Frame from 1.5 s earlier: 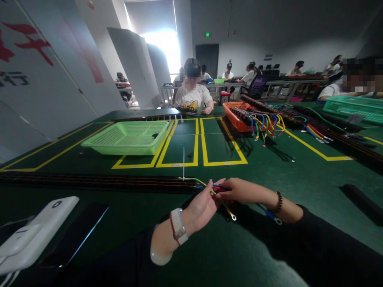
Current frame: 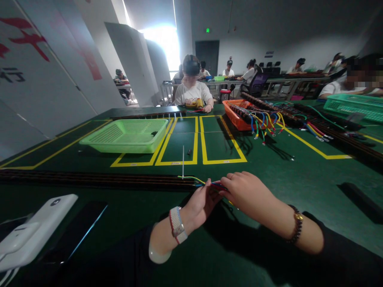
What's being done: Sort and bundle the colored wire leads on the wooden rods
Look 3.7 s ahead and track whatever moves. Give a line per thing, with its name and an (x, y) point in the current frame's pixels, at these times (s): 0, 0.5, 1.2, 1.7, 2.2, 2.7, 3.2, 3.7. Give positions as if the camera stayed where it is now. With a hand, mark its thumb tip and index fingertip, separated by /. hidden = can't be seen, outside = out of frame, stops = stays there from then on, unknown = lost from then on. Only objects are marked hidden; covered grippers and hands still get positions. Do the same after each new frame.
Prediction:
right hand: (224, 193)/(224, 186) (223, 201)/(222, 200) (225, 173)/(230, 174) (224, 176)/(230, 178) (220, 196)/(229, 196) (226, 182)/(231, 185) (222, 184)/(230, 189) (216, 203)/(217, 184)

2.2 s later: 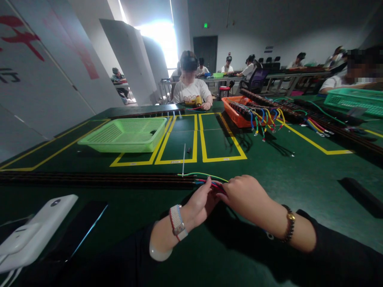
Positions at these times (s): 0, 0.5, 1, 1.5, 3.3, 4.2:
bunch of colored wire leads: (216, 184) (215, 180) (216, 182) (208, 177) (217, 175) (214, 178)
left hand: (212, 177)/(220, 185) (212, 177)/(219, 185) (211, 178)/(217, 189) (211, 178)/(216, 186) (218, 177)/(221, 192) (219, 176)/(223, 194)
right hand: (220, 194)/(229, 194) (226, 180)/(231, 183) (222, 181)/(230, 187) (215, 201)/(217, 182) (229, 196)/(222, 191) (215, 171)/(211, 172)

